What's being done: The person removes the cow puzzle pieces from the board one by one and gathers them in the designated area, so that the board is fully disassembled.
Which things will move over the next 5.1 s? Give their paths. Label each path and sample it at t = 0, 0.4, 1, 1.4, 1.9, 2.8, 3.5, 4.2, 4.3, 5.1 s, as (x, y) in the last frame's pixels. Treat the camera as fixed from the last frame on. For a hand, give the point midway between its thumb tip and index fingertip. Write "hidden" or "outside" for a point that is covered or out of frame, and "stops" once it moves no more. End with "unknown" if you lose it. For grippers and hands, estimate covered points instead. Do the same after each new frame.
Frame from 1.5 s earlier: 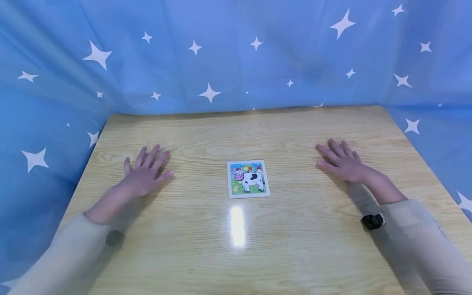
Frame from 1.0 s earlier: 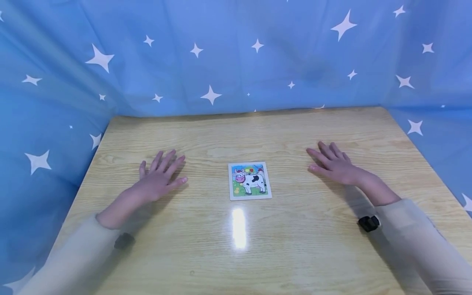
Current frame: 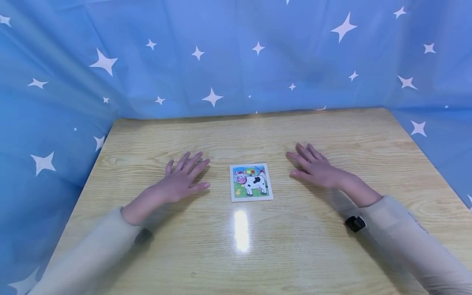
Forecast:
left hand: (214, 171) (223, 174) (229, 178) unknown
right hand: (295, 163) (288, 165) (275, 172) (266, 176) (262, 180) (262, 180) (261, 179) (261, 179) (261, 179) (250, 177)

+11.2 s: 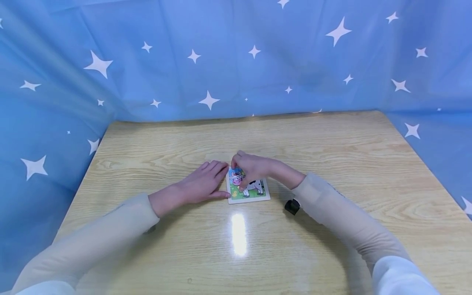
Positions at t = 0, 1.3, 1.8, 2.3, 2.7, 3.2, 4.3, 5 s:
blue corner puzzle piece with cow's head: (235, 173) (234, 172) (234, 172) (240, 170) (250, 170) (260, 166) (281, 162) (291, 162)
right hand: (242, 180) (241, 175) (240, 174) (249, 170) (259, 171) (269, 167) (290, 162) (299, 161)

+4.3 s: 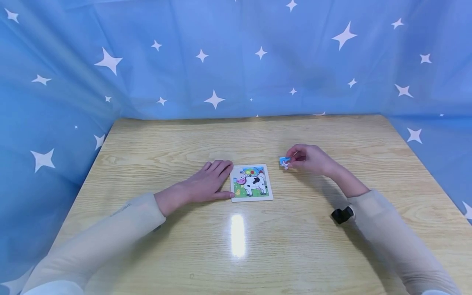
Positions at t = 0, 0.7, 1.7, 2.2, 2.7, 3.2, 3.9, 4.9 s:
blue corner puzzle piece with cow's head: (285, 162) (294, 162) (296, 162) stops
right hand: (294, 162) (303, 162) (305, 163) (299, 161) (288, 163) (277, 168) (264, 171) (253, 174)

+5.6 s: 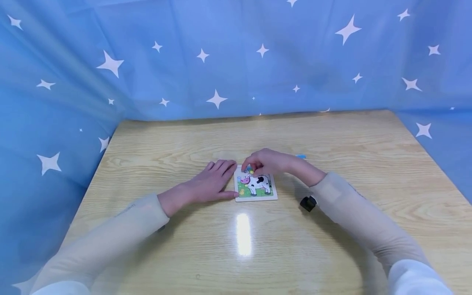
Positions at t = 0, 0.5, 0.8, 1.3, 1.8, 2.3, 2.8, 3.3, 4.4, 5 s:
puzzle edge piece with yellow and red pattern: (251, 170) (252, 171) (252, 170) (252, 169) (253, 172) (254, 172) (253, 172) (253, 172) (258, 168) (268, 165)
right hand: (253, 174) (253, 174) (254, 174) (254, 174) (256, 171) (256, 170) (256, 170) (256, 170) (262, 165) (274, 160)

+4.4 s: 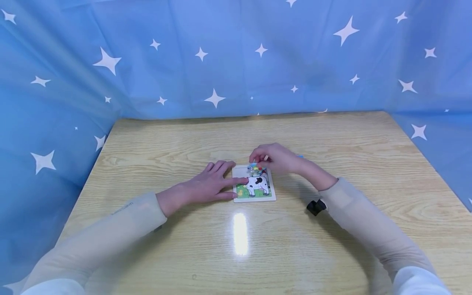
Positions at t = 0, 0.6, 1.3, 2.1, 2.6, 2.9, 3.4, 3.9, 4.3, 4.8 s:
puzzle edge piece with yellow and red pattern: (256, 168) (266, 165) (283, 164) (300, 160) (308, 158) (311, 158) stops
right hand: (260, 165) (272, 160) (289, 159) (305, 155) (313, 154) (316, 154) (317, 154) (317, 153) (317, 152) (311, 153)

